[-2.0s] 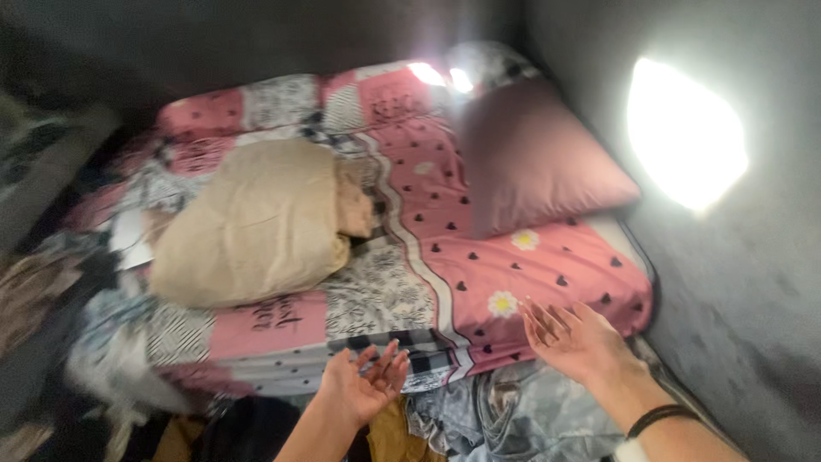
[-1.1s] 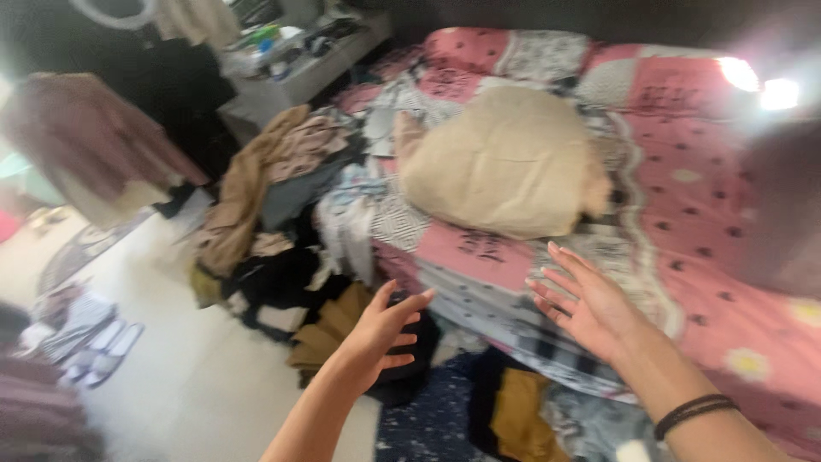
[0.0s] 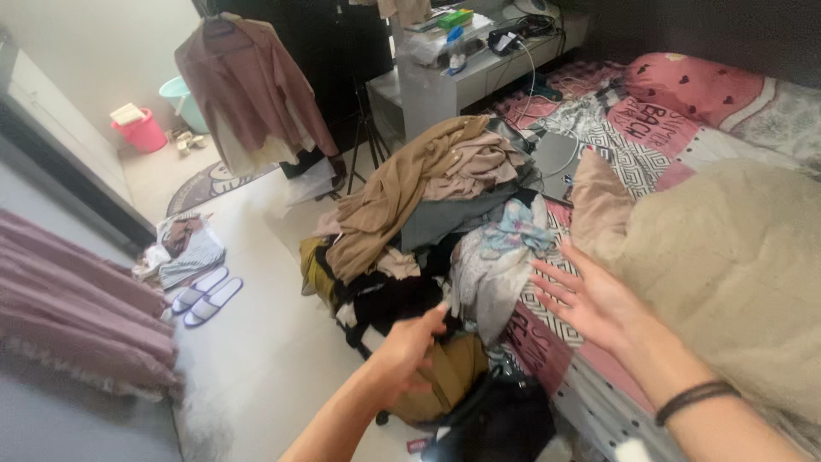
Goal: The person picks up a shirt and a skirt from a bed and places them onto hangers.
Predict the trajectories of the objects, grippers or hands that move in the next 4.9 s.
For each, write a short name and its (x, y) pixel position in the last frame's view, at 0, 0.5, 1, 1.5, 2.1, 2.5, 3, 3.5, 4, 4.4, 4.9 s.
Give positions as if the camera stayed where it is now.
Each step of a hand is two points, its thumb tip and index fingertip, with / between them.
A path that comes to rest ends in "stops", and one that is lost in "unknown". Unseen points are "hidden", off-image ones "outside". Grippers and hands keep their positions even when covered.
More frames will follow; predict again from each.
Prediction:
tan buttoned blouse: (391, 193) (391, 193) (391, 193) (414, 170) (385, 161) (376, 208) (361, 183) (385, 161) (379, 150) (366, 158) (369, 182)
left hand: (442, 308)/(440, 330) (388, 236)/(396, 257) (398, 201)/(401, 217) (408, 194)/(415, 200) (370, 157)/(378, 166) (368, 171)/(370, 199) (396, 150)/(411, 153) (380, 94)/(394, 92) (348, 78)/(343, 85) (338, 76)/(341, 81) (345, 151)/(356, 146)
right hand: (569, 246)/(559, 247) (466, 185)/(474, 193) (439, 175)/(445, 184) (434, 174)/(436, 184) (438, 208)/(438, 209) (435, 215)/(434, 207) (397, 162)/(389, 174) (469, 190)/(477, 178) (491, 142)/(507, 108) (486, 153)/(502, 149) (486, 160)/(498, 160)

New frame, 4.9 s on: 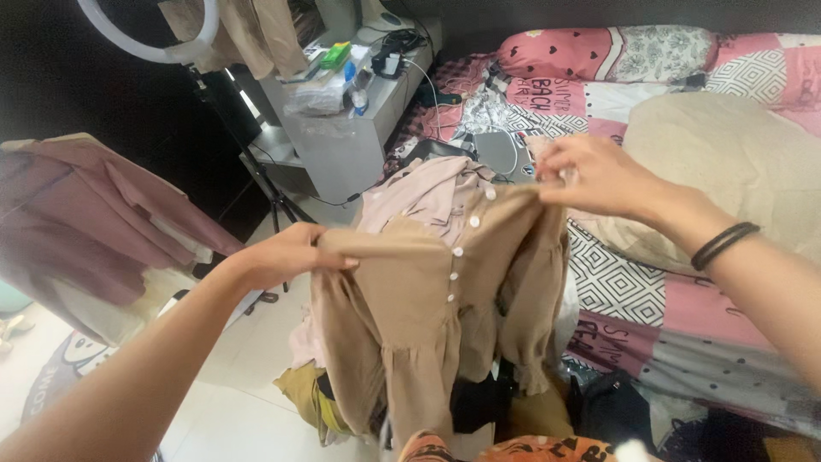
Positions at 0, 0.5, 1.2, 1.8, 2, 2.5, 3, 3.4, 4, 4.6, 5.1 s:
tan buttoned blouse: (436, 295) (458, 332) (492, 374) (482, 358) (484, 350) (472, 343) (463, 355) (463, 351) (466, 359) (463, 372) (459, 384)
left hand: (350, 267)/(346, 250) (391, 246)/(388, 236) (444, 333)/(442, 294) (408, 246)/(430, 250) (419, 236)/(431, 243) (419, 235)/(429, 238) (449, 242)/(459, 241) (461, 240)/(460, 244) (461, 245)/(462, 254) (460, 258)/(448, 274) (437, 279)/(432, 289)
right hand: (546, 194)/(555, 189) (512, 285)/(520, 272) (530, 293)/(521, 286) (544, 226)/(522, 179) (551, 240)/(530, 223) (512, 226)/(500, 233) (479, 242)/(470, 237) (488, 240)/(483, 235) (489, 237)/(484, 238) (477, 261)/(476, 263) (461, 276)/(459, 278)

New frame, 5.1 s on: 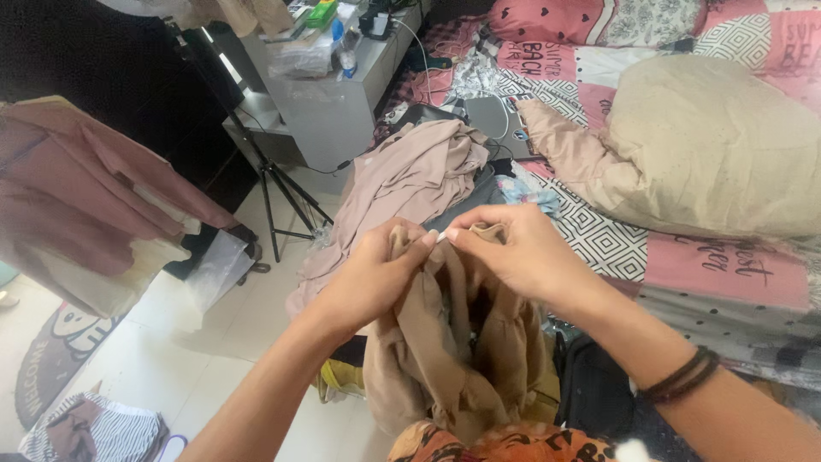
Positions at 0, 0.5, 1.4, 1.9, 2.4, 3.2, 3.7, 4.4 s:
tan buttoned blouse: (455, 340) (457, 339) (469, 334) (466, 334) (457, 336) (448, 329) (443, 325) (454, 320)
left hand: (431, 239)/(427, 250) (448, 239)/(440, 260) (456, 231)/(458, 247) (459, 234)/(463, 247) (408, 268)/(401, 265) (416, 242)/(425, 244) (438, 223)/(448, 234) (449, 205)/(458, 213)
right hand: (455, 235)/(453, 238) (461, 242)/(452, 249) (483, 233)/(467, 236) (481, 243)/(473, 204) (504, 242)/(499, 248) (490, 244)/(477, 236) (489, 231)/(485, 221) (482, 215)/(488, 199)

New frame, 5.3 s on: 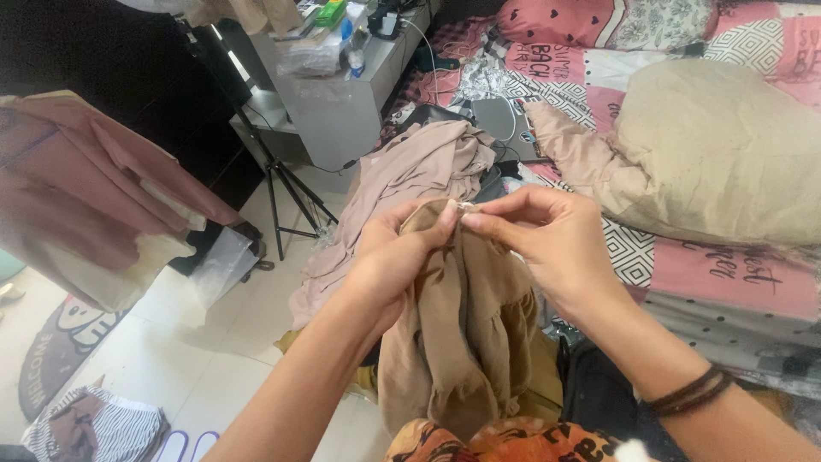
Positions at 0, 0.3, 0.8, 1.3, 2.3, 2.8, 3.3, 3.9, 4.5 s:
left hand: (454, 210)/(462, 208) (453, 211)/(462, 213) (456, 223)/(464, 230) (455, 225)/(464, 227) (448, 216)/(458, 213) (438, 205)/(442, 203) (446, 203)/(447, 203) (439, 207)/(459, 203) (448, 239)/(445, 245)
right hand: (479, 223)/(478, 215) (472, 228)/(470, 221) (473, 236)/(470, 228) (476, 221)/(473, 221) (475, 234)/(471, 215) (464, 212)/(457, 193) (466, 204)/(457, 199) (469, 198)/(464, 195) (463, 212)/(449, 211)

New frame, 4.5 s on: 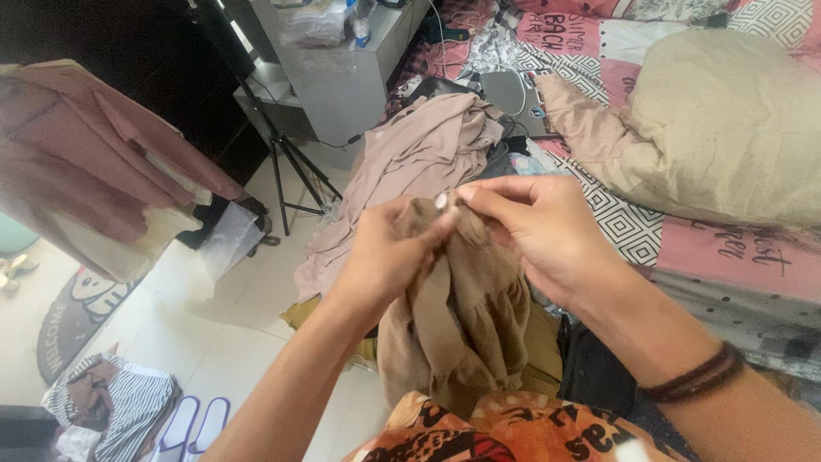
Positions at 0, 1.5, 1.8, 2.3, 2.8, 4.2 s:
tan buttoned blouse: (454, 308) (451, 311) (452, 309) (451, 339) (420, 381) outside
left hand: (456, 219)/(452, 226) (444, 193)/(436, 197) (440, 212)/(453, 220) (428, 289)/(398, 290) (334, 393)/(344, 389) outside
right hand: (473, 191)/(458, 190) (469, 202)/(465, 189) (472, 212)/(468, 197) (523, 300)/(535, 278) (445, 334)/(445, 324) outside

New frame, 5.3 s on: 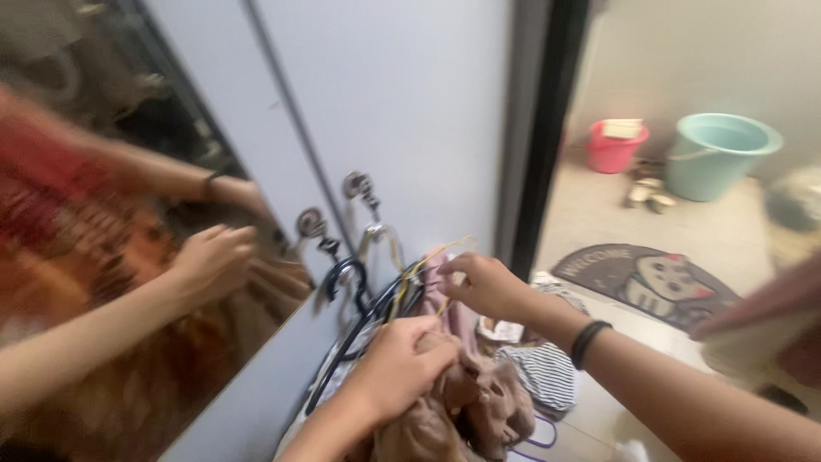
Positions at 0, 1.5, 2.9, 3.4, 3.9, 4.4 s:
tan buttoned blouse: (455, 411) (479, 436) outside outside outside outside
thin gray wire hanger: (443, 276) (482, 278) outside outside outside outside
left hand: (450, 347)/(439, 357) (510, 378)/(491, 379) outside outside outside outside
right hand: (444, 290)/(443, 273) (494, 257)/(497, 254) outside outside outside outside

